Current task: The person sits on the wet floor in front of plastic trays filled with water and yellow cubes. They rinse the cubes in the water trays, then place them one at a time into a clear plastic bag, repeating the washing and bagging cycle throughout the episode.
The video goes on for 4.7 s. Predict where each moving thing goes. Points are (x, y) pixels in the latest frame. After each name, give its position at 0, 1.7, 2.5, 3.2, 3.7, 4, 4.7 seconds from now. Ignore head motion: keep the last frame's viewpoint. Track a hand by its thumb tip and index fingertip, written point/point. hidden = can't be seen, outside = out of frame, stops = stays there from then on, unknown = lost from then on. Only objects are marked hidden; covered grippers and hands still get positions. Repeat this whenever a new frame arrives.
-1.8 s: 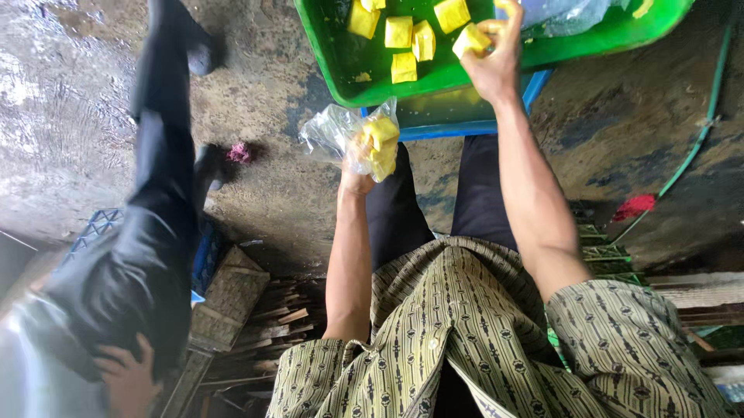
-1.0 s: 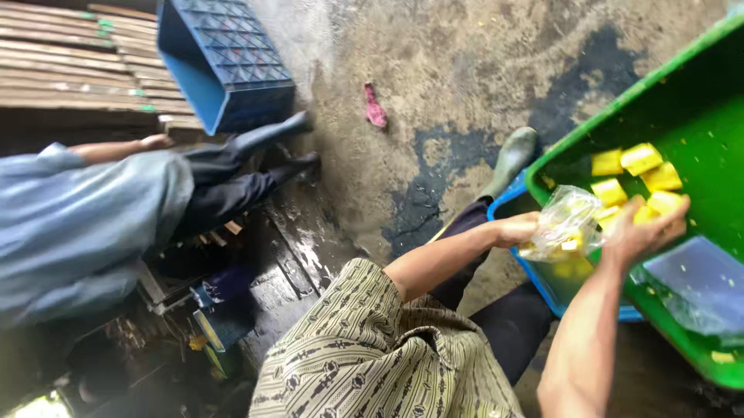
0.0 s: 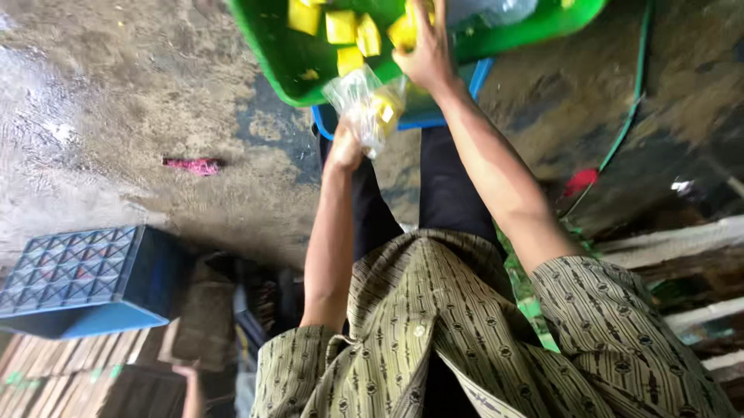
clear plastic bag: (366, 107) (378, 74) (392, 69) (422, 50) (442, 32) (448, 28) (415, 32)
pair of yellow cubes: (405, 30) hidden hidden (430, 67) hidden hidden hidden
yellow cube: (369, 36) (369, 36) (369, 36) (369, 36) (386, 39) (395, 40) (420, 44)
yellow cube: (341, 27) (341, 27) (341, 27) (341, 27) (341, 27) (314, 30) (440, 39)
left hand: (372, 112)/(378, 104) (371, 85)/(371, 72) (373, 77)/(369, 46) (413, 75)/(404, 46) (429, 63)/(409, 46) (437, 59)/(417, 40) (407, 41)/(399, 28)

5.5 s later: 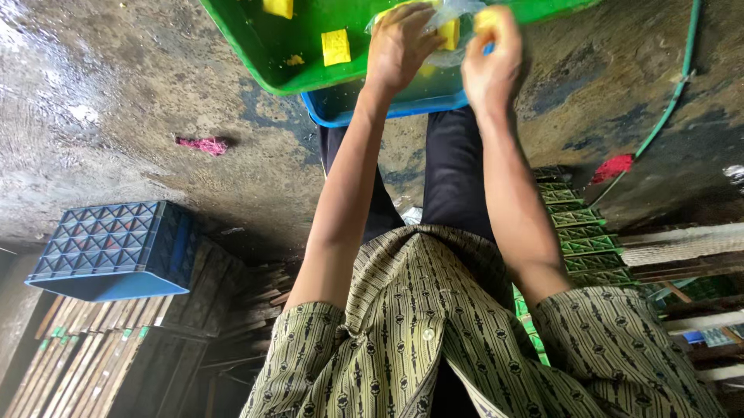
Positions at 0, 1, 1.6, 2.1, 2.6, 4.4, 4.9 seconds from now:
clear plastic bag: (430, 21) (461, 35) (465, 21) (445, 41) (422, 20) hidden hidden
pair of yellow cubes: hidden hidden hidden outside (444, 46) hidden hidden
left hand: (440, 39)/(430, 8) (436, 34)/outside (433, 38)/outside (426, 51)/(435, 27) (409, 47)/(405, 23) outside outside

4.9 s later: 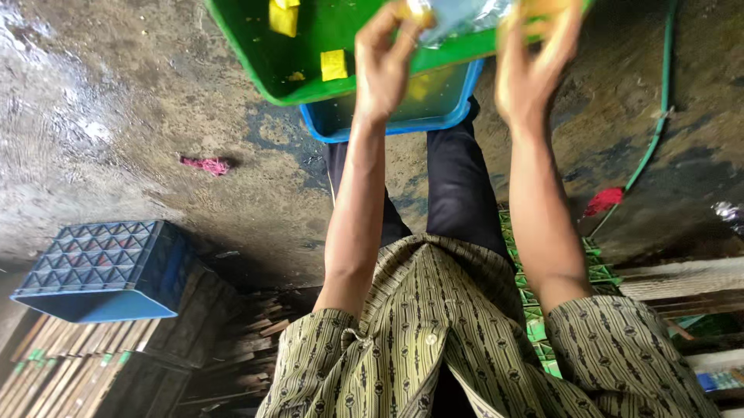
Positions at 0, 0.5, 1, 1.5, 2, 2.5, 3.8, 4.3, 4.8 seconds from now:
clear plastic bag: (448, 17) (363, 65) (351, 111) (350, 98) (361, 106) (357, 129) (346, 118) (340, 115) (309, 121)
left hand: (422, 22)/(423, 22) (362, 113)/(352, 114) (317, 114)/(311, 113) (333, 123)/(323, 97) (339, 135)/(325, 107) (356, 138)/(341, 124) (348, 141)/(340, 134) (340, 142)/(333, 138) (306, 140)/(298, 136)
right hand: (514, 27)/(546, 0) (420, 113)/(435, 120) (400, 137)/(397, 134) (376, 109)/(363, 79) (385, 73)/(371, 49) (363, 109)/(347, 88) (337, 103)/(335, 91) unknown

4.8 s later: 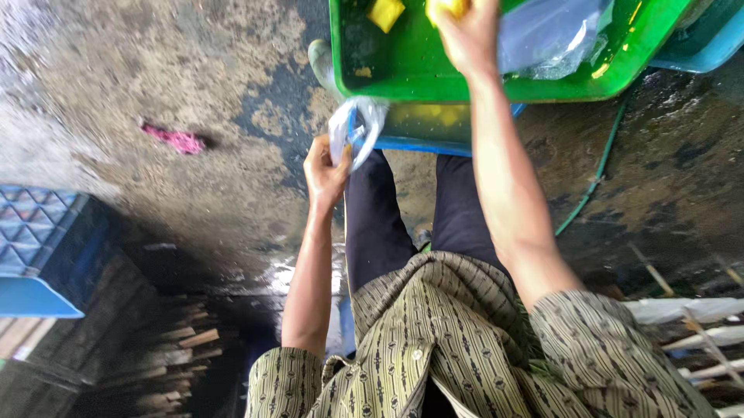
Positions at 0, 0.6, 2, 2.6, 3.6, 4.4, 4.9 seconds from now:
clear plastic bag: (356, 130) (438, 29) (426, 68) (438, 55) (444, 93) (406, 53) (395, 46)
yellow cube: (386, 13) (386, 13) (386, 13) (456, 74) hidden hidden hidden
yellow cube: hidden hidden outside (466, 67) hidden hidden hidden
left hand: (348, 147)/(340, 141) (407, 45)/(407, 31) (424, 82)/(406, 72) (426, 63)/(431, 34) (440, 92)/(445, 73) (408, 63)/(395, 20) (398, 59)/(394, 17)

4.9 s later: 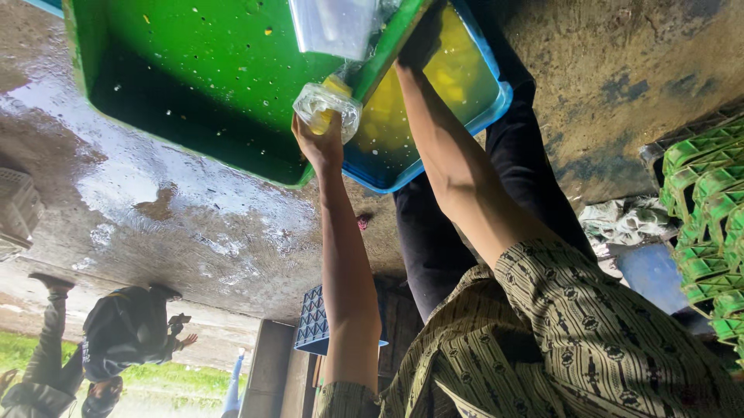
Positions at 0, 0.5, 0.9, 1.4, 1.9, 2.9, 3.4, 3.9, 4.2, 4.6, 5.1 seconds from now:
clear plastic bag: (327, 109) (336, 109) (339, 96) (331, 91) (337, 86) (339, 105) (339, 106) (339, 91) (330, 104) (334, 90) (333, 91)
pair of yellow cubes: hidden hidden (373, 109) (339, 97) hidden hidden hidden hidden hidden hidden hidden
pair of yellow cubes: hidden hidden hidden hidden hidden hidden hidden (389, 92) (422, 55) (367, 110) (371, 78)
left hand: (338, 113)/(305, 98) (337, 119)/(304, 102) (332, 112)/(321, 104) (320, 122)/(299, 112) (337, 119)/(321, 105) (328, 114)/(313, 101) (333, 115)/(315, 103) (335, 98)/(313, 88) (304, 105)/(325, 93) (341, 95)/(320, 89) (342, 111)/(310, 98)

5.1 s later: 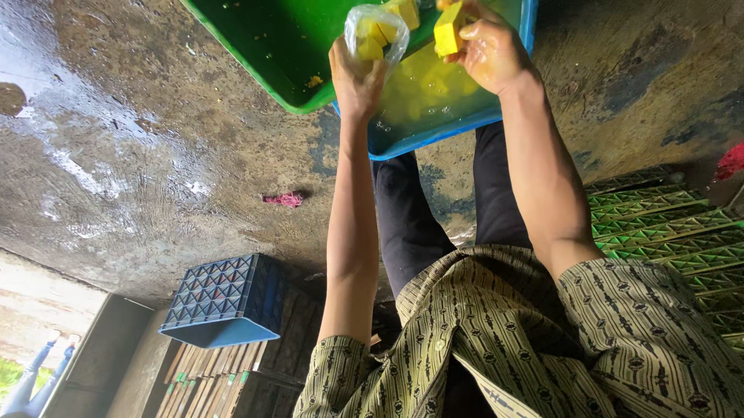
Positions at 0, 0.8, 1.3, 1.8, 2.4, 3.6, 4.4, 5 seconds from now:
clear plastic bag: (379, 33) (371, 21) (393, 35) (396, 36) (395, 39) (397, 51) (398, 55) (405, 36)
pair of yellow cubes: (450, 29) (409, 32) (398, 39) hidden hidden hidden hidden hidden
left hand: (380, 58)/(351, 29) (375, 31)/(360, 23) (397, 48)/(391, 29) (406, 44)/(369, 19) (390, 36)/(375, 8) (390, 57)/(387, 12) (396, 62)/(372, 21) (405, 49)/(348, 27)
right hand: (465, 28)/(447, 10) (415, 35)/(403, 20) (421, 62)/(416, 35) unknown

